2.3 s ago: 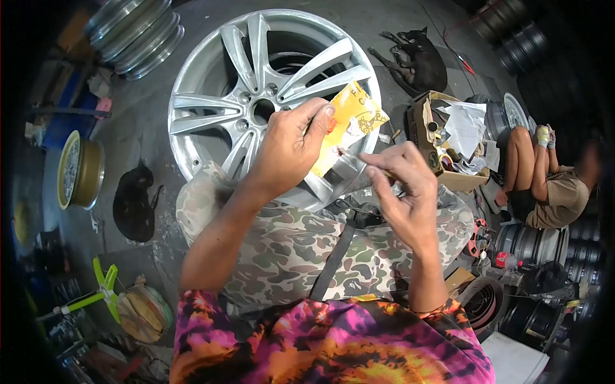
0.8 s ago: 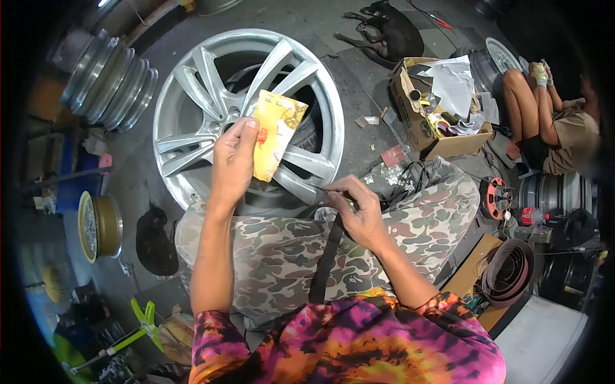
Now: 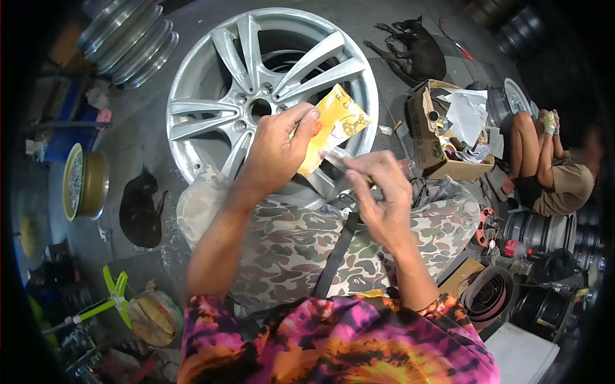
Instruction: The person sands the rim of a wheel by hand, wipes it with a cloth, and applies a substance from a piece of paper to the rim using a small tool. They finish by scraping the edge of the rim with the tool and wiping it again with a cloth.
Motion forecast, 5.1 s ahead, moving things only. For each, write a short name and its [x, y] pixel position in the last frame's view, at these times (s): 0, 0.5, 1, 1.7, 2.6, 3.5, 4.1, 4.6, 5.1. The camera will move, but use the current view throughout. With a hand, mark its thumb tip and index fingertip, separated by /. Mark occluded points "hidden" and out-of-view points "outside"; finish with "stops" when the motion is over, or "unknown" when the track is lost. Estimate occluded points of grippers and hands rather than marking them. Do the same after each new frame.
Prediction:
left hand: [315, 113]/[311, 123] [315, 115]/[312, 124] [313, 118]/[311, 127] [316, 110]/[330, 121] [320, 113]/[318, 122] [318, 109]/[332, 121] [317, 111]/[317, 121] [320, 115]/[319, 122] [323, 115]/[320, 127]
right hand: [355, 175]/[352, 163] [352, 177]/[349, 168] [356, 170]/[352, 165] [351, 173]/[352, 160] [355, 173]/[355, 165] [352, 174]/[355, 162] [355, 181]/[354, 170] [357, 176]/[356, 166] [351, 179]/[347, 175]

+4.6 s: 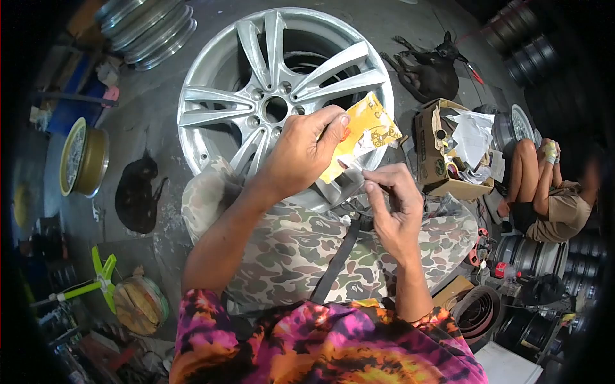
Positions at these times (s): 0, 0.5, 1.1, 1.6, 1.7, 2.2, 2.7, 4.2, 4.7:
yellow paper card with putty: [360, 133] [362, 135] [358, 129] [363, 132] [361, 133] [367, 139] [360, 130] [380, 139] [359, 145]
small metal putty knife: [363, 178] [359, 186] [374, 181] [365, 174] [373, 173] [365, 177] [367, 176] [415, 135] [414, 112]
left hand: [347, 121]/[342, 128] [349, 122]/[343, 133] [343, 116]/[349, 127] [350, 120]/[342, 130] [348, 120]/[342, 130] [354, 127]/[348, 137] [347, 119]/[356, 134] [374, 120]/[358, 139] [345, 128]/[333, 147]
right hand: [372, 185]/[373, 176] [366, 187]/[361, 183] [376, 191]/[380, 181] [372, 186]/[373, 177] [373, 185]/[374, 176] [368, 183]/[365, 180] [367, 187]/[377, 174] [404, 135]/[401, 141] [398, 116]/[396, 122]

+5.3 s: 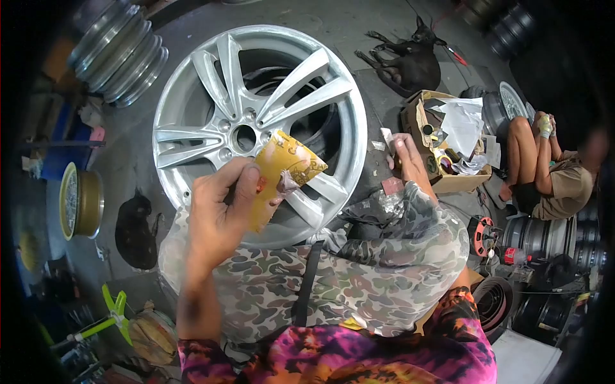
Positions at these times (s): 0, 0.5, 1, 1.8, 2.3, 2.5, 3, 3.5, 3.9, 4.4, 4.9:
yellow paper card with putty: [281, 174] [280, 174] [279, 180] [254, 170] [239, 157] [245, 153] [259, 151] stops
small metal putty knife: [390, 145] [375, 130] [384, 148] [403, 117] [381, 117] [383, 139] [377, 114] [389, 125] [384, 132] [380, 138] [382, 114]
left hand: [255, 169]/[258, 180] [261, 165]/[257, 180] [260, 170]/[256, 183] [230, 168]/[233, 178] [218, 153]/[222, 158] [228, 146]/[231, 151] [244, 142]/[243, 149] [251, 144]/[249, 148] [249, 146]/[247, 151] [251, 148]/[249, 150] [248, 153]/[245, 154]
right hand: [391, 143]/[387, 147] [377, 134]/[373, 128] [385, 156]/[383, 143] [408, 123]/[405, 112] [388, 120]/[390, 118] [389, 134]/[391, 132] [381, 123]/[376, 117] [391, 133]/[386, 119] [389, 135]/[382, 123] [385, 144]/[379, 131] [392, 126]/[380, 109]

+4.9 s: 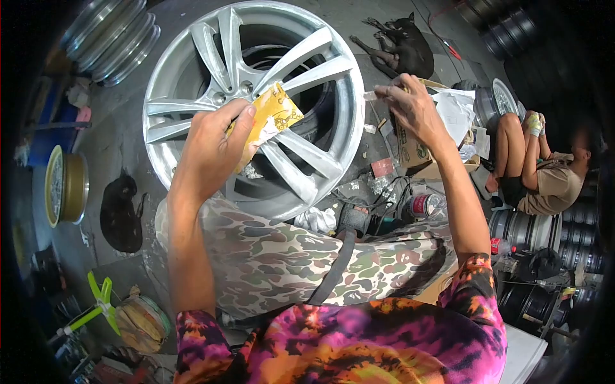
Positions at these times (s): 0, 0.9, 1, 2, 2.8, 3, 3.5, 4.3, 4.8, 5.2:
yellow paper card with putty: [267, 121] [372, 91] [383, 85] [322, 45] [354, 51] [349, 48] [346, 48] [340, 50] [340, 55] [335, 54]
small metal putty knife: [381, 94] [411, 127] [422, 136] [355, 121] [355, 111] [354, 100] [348, 101] [346, 124] [345, 98] [344, 102]
left hand: [253, 117]/[249, 120] [369, 69]/[339, 90] [384, 60]/[364, 80] [321, 24]/[319, 39] [362, 27]/[348, 42] [356, 25]/[344, 41] [351, 26]/[340, 39] [345, 30]/[337, 43] [347, 34]/[336, 49] [340, 33]/[330, 47]
right hand: [391, 106]/[380, 89] [416, 141]/[413, 125] [426, 151]/[424, 132] [359, 128]/[352, 115] [354, 118]/[352, 105] [354, 105]/[351, 93] [350, 109]/[343, 97] [348, 130]/[343, 117] [347, 105]/[342, 93] [347, 109]/[339, 97]

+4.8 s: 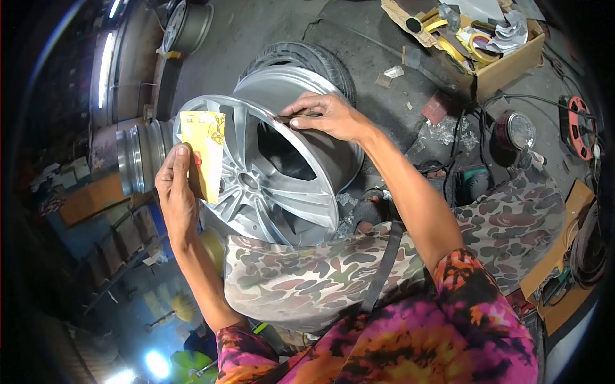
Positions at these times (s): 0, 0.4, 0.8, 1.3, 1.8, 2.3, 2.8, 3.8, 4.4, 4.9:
yellow paper card with putty: [204, 152] [205, 151] [207, 148] [203, 158] [198, 158] [167, 181] [163, 210] [166, 220] stops
small metal putty knife: [289, 119] [291, 124] [310, 136] [285, 112] [320, 118] [286, 114] [286, 102] [295, 112] [272, 100] [310, 128]
left hand: [181, 147]/[199, 151] [181, 149]/[198, 150] [182, 146]/[198, 147] [180, 154]/[196, 158] [172, 163]/[187, 157] [139, 187]/[151, 171] [132, 206]/[151, 202] [137, 217]/[156, 216] stops
right hand: [293, 126]/[284, 116] [295, 131]/[284, 122] [312, 143]/[301, 133] [286, 118]/[276, 107] [324, 128]/[314, 118] [309, 109]/[278, 109] [302, 99]/[279, 98] [315, 107]/[287, 109] [272, 97]/[276, 86] [308, 125]/[311, 114]

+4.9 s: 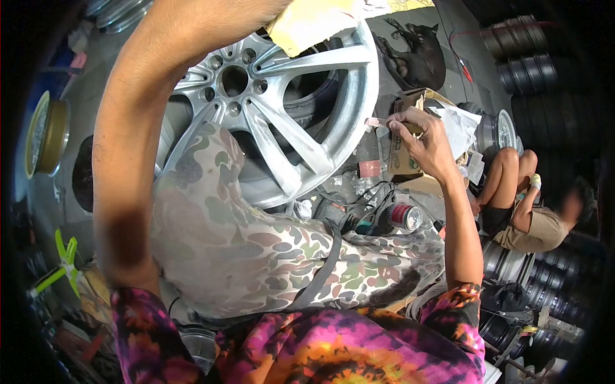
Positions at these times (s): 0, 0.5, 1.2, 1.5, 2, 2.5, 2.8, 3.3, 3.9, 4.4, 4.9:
yellow paper card with putty: [322, 15] [486, 3] outside [309, 7] [321, 15] [313, 15] [310, 17] [361, 41] [412, 67] [354, 38] [335, 37]
small metal putty knife: [386, 123] [421, 155] [401, 97] [392, 126] [389, 130] [396, 102] [391, 110] [423, 123] [398, 125] [401, 123] [373, 115]
right hand: [397, 124]/[396, 119] [427, 160]/[423, 163] [407, 109]/[407, 93] [399, 136]/[398, 120] [394, 140]/[394, 123] [407, 118]/[401, 96] [402, 125]/[398, 105] [431, 141]/[430, 126] [404, 140]/[397, 125] [405, 135]/[397, 126] [372, 126]/[366, 112]

